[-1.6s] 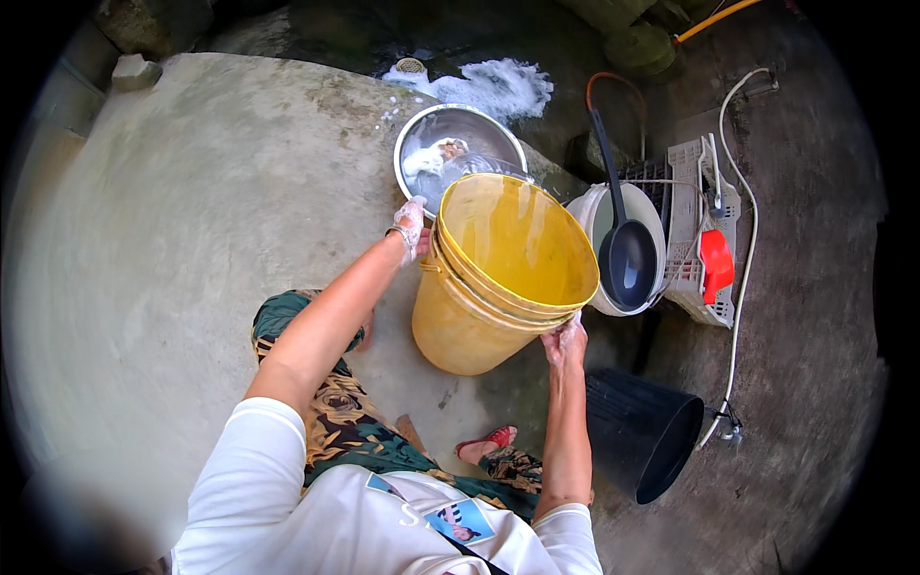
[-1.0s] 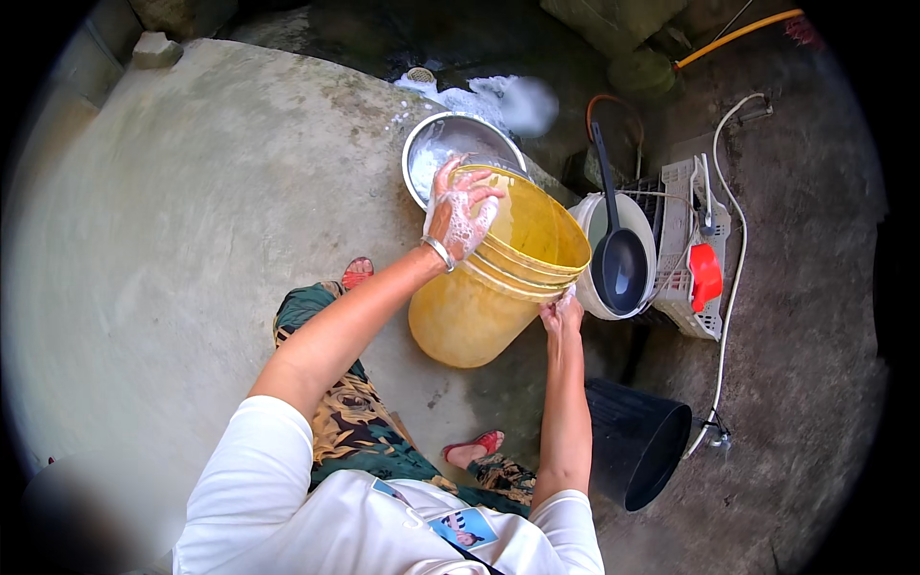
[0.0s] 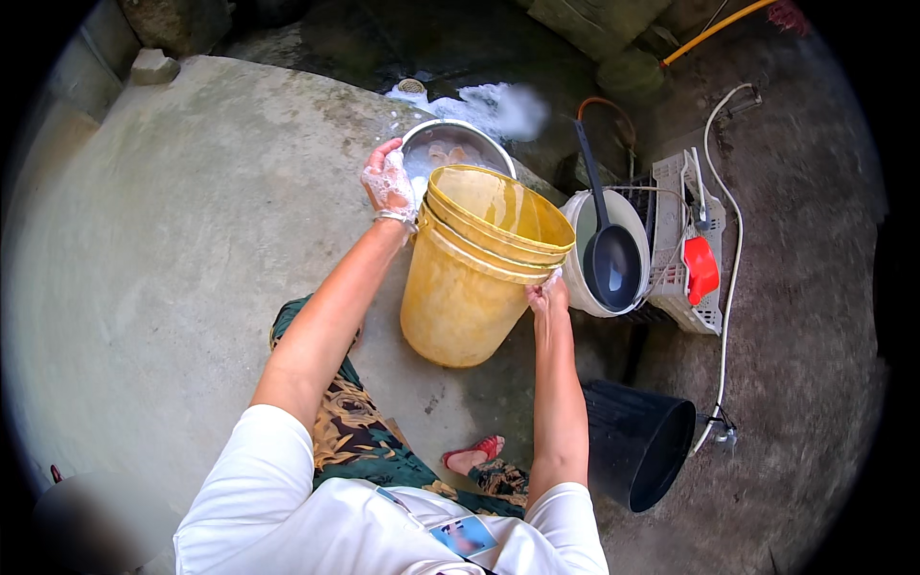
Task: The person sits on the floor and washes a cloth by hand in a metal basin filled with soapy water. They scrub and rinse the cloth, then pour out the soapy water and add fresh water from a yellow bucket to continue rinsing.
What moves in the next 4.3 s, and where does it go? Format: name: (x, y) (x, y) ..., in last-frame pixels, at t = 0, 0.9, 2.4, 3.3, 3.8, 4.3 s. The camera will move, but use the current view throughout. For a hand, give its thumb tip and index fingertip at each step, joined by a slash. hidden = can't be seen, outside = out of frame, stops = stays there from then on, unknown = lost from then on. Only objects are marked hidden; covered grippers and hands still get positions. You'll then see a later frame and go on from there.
yellow plastic bucket: (483, 264) (488, 276) (489, 335) stops
left hand: (394, 154)/(399, 145) (401, 161)/(405, 149) (418, 212)/(421, 200) (349, 267)/(348, 262) (253, 133)/(258, 133) (376, 30)/(379, 36)
right hand: (549, 265)/(543, 265) (551, 299)/(544, 302) (577, 385)/(575, 382) (610, 386)/(603, 385) (517, 233)/(511, 232) (490, 208)/(485, 209)

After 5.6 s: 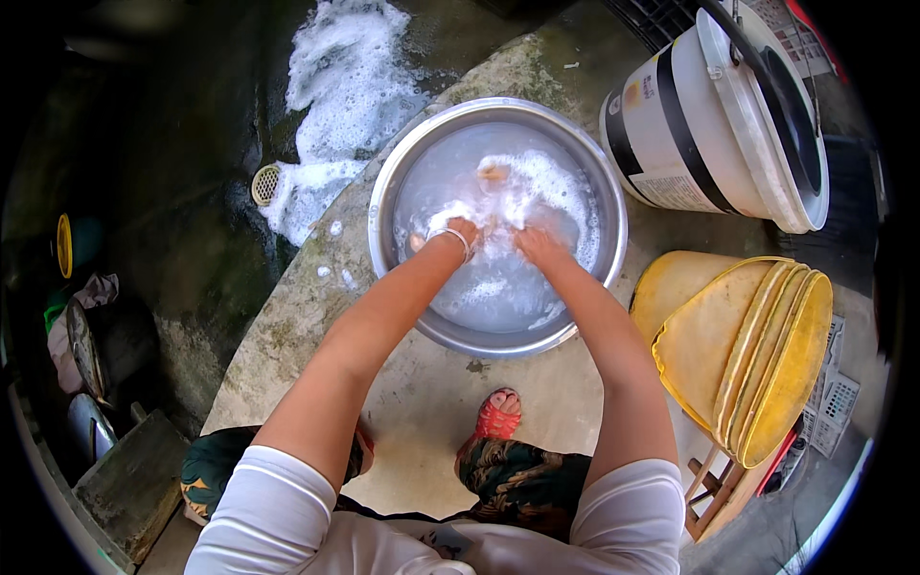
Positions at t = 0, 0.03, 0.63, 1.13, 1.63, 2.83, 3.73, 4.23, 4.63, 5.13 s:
beige cloth: (494, 210) (501, 212) (470, 224) (496, 219) (476, 208) (587, 218) (566, 189) (562, 260) (518, 314) (417, 224)
left hand: (465, 254)/(466, 237) (472, 254)/(473, 240) (458, 195)/(483, 206) (483, 184)/(504, 189) (432, 196)/(433, 184) (349, 183)/(346, 164) (384, 187)/(386, 171) (425, 180)/(426, 166) (364, 173)/(360, 152) (338, 183)/(333, 167)
right hand: (517, 243)/(513, 233) (523, 242)/(520, 235) (482, 207)/(481, 192) (499, 171)/(506, 176) (511, 187)/(510, 179) (601, 227)/(598, 221) (612, 211)/(613, 196) (565, 321)/(572, 307) (468, 352)/(483, 349) (427, 192)/(434, 189)

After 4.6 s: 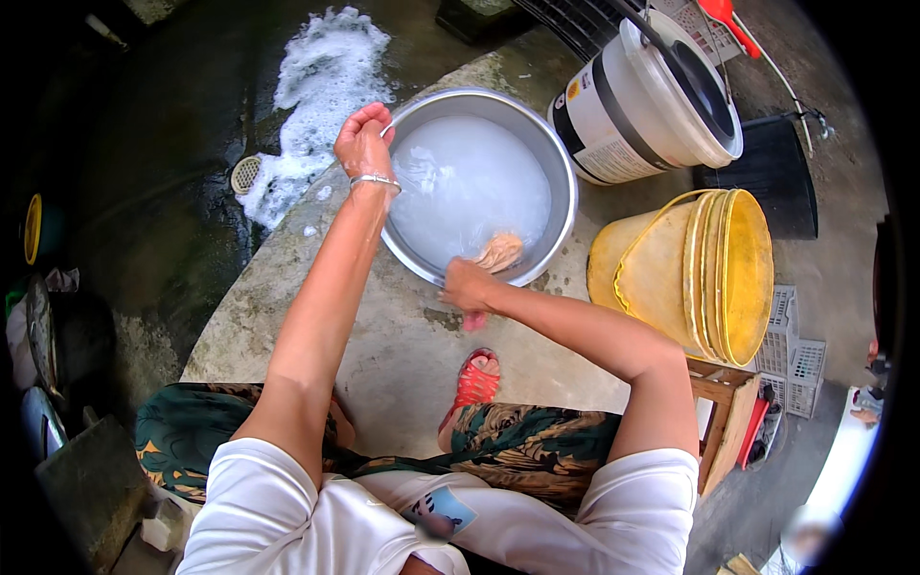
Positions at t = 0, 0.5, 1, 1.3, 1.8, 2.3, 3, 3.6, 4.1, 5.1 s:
beige cloth: (496, 254) (406, 184) (458, 199) (442, 188) (460, 176) (438, 199) (456, 186) (452, 165) (494, 183) (446, 164)
left hand: (378, 123)/(376, 107) (354, 129)/(353, 116) (425, 185)/(415, 183) (423, 170)/(442, 174) (441, 170)/(449, 176) (421, 170)/(435, 176) (444, 199)/(445, 186) (449, 196)/(444, 185) (512, 179)/(505, 173) (412, 158)/(406, 151)
right hand: (451, 297)/(464, 298) (415, 159)/(419, 159) (492, 194)/(484, 175) (436, 186)/(440, 185) (474, 167)/(482, 157) (440, 202)/(438, 193) (462, 183)/(464, 170) (467, 159)/(469, 144) (472, 181)/(476, 161) (509, 176)/(512, 170)

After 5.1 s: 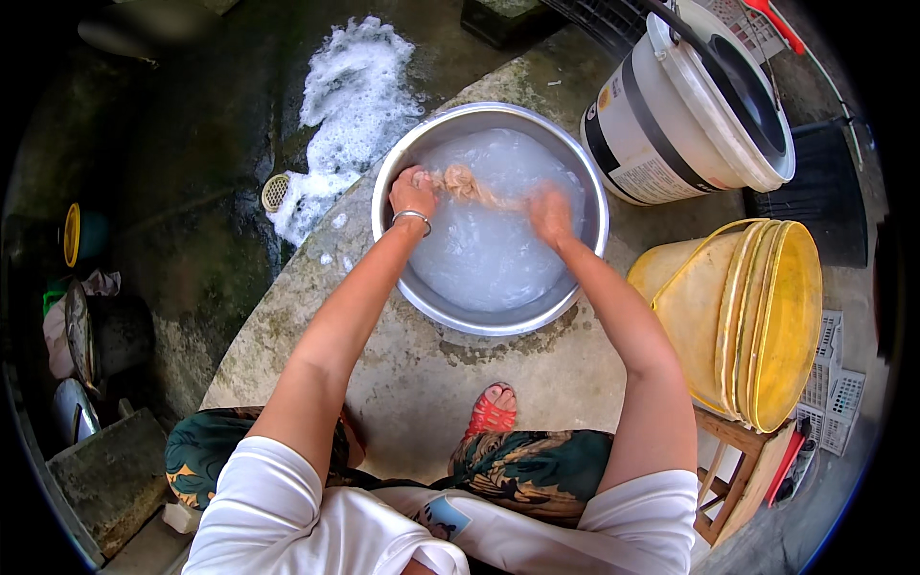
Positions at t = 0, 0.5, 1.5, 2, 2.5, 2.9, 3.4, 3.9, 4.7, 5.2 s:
metal basin: (490, 218) (490, 218) (490, 218) (490, 218) (492, 209) (442, 165) (412, 130) (331, 107) (270, 106) (273, 95)
beige cloth: (467, 185) (490, 204) (480, 209) (477, 190) (520, 264) (455, 205) (340, 115) hidden hidden hidden
black long-handled ladle: (742, 91) (742, 91) (742, 91) (742, 91) (742, 91) (742, 91) (742, 91) (734, 60) (821, 341) (770, 346)
left hand: (431, 180)/(426, 172) (455, 196)/(462, 205) (476, 183)/(506, 189) (472, 156)/(475, 180) (541, 299)/(527, 265) (496, 256)/(501, 241) (352, 137)/(369, 134) (265, 98)/(279, 80) (210, 106)/(212, 107) (214, 93)/(214, 97)
right hand: (536, 198)/(539, 191) (521, 211)/(531, 198) (472, 206)/(475, 192) (563, 210)/(588, 187) (595, 236)/(604, 225) (563, 131)/(570, 126) outside (707, 42)/(707, 40) (784, 475)/(780, 483) (772, 433)/(761, 439)

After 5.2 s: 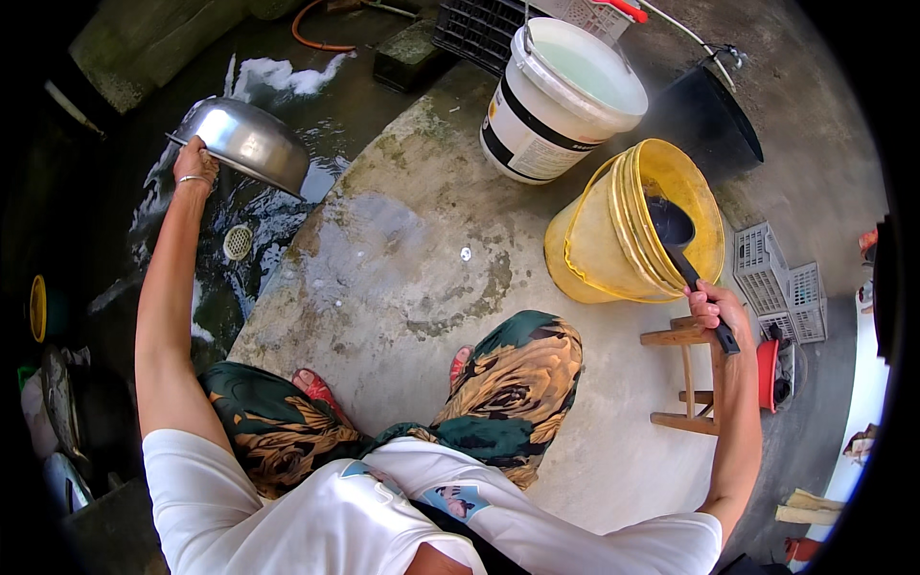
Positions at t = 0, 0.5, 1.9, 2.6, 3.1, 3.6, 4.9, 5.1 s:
metal basin: (241, 147) (233, 142) (233, 152) (231, 141) (220, 160) (229, 145) (202, 115) (214, 110)
beige cloth: hidden hidden (229, 169) (214, 195) (206, 206) hidden (190, 174) (195, 174)
black long-handled ladle: (671, 234) (682, 202) (269, 83) (207, 49) (269, 17) (210, 26) (581, 62) (697, 159)
left hand: (202, 140)/(202, 143) (203, 147)/(200, 147) (214, 151)/(213, 153) (211, 181)/(207, 180) (203, 192)/(205, 183) (219, 175)/(222, 166) (174, 148)/(185, 138) (176, 144)/(188, 134)
right hand: (700, 282)/(693, 290) (733, 289)/(719, 292) (344, 98)/(351, 110) (281, 59)/(295, 64) (317, 34)/(325, 39) (263, 38)/(272, 44) (631, 190)/(625, 195) (697, 270)/(695, 274)

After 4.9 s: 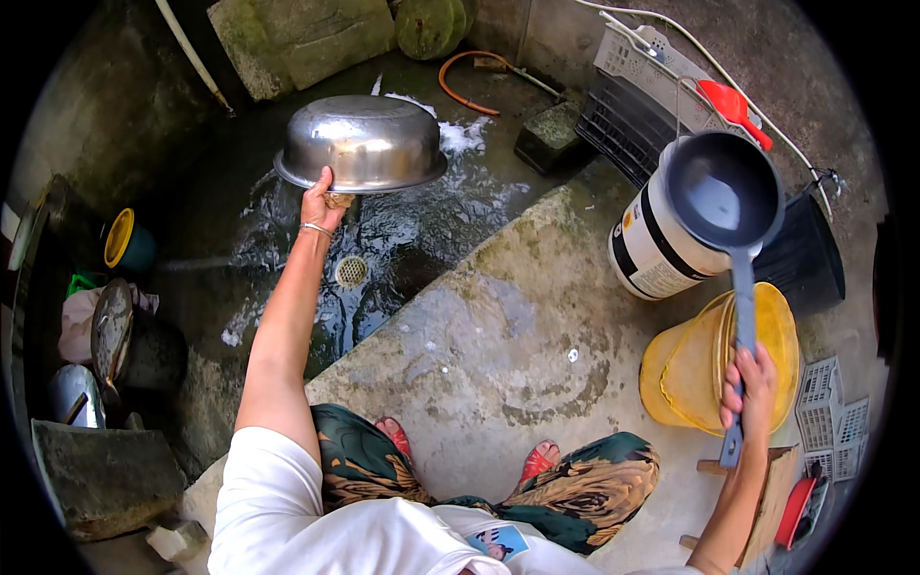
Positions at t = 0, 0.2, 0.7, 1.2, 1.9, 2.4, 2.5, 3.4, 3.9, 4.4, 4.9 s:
metal basin: (361, 145) (374, 146) (418, 129) (431, 130) (468, 181) (514, 225) (516, 237) (529, 280) stops
beige cloth: (338, 200) (345, 203) (367, 190) (375, 189) hidden hidden hidden (530, 307) (535, 276) (514, 290) (513, 287)
black long-handled ladle: (729, 211) (796, 310) (772, 361) (755, 364) (787, 329) (682, 244) (653, 244) (609, 281) (590, 262) (696, 186) (722, 220)
left hand: (327, 168)/(340, 162) (332, 167)/(346, 161) (354, 149)/(365, 146) (367, 143)/(378, 141) (465, 195)/(465, 192) (514, 270)/(513, 264) (517, 282)/(519, 278) (542, 297)/(537, 308) (533, 260)/(537, 266) (515, 277)/(513, 272) (518, 279)/(518, 282)
right hand: (744, 347)/(737, 349) (771, 416)/(768, 419) (762, 438)/(764, 436) (769, 422)/(759, 427) (807, 448)/(792, 439) (753, 376)/(734, 371) (728, 371)/(711, 368) (673, 374)/(668, 376) (657, 383)/(660, 376) (714, 359)/(720, 343) (743, 254)/(723, 248)

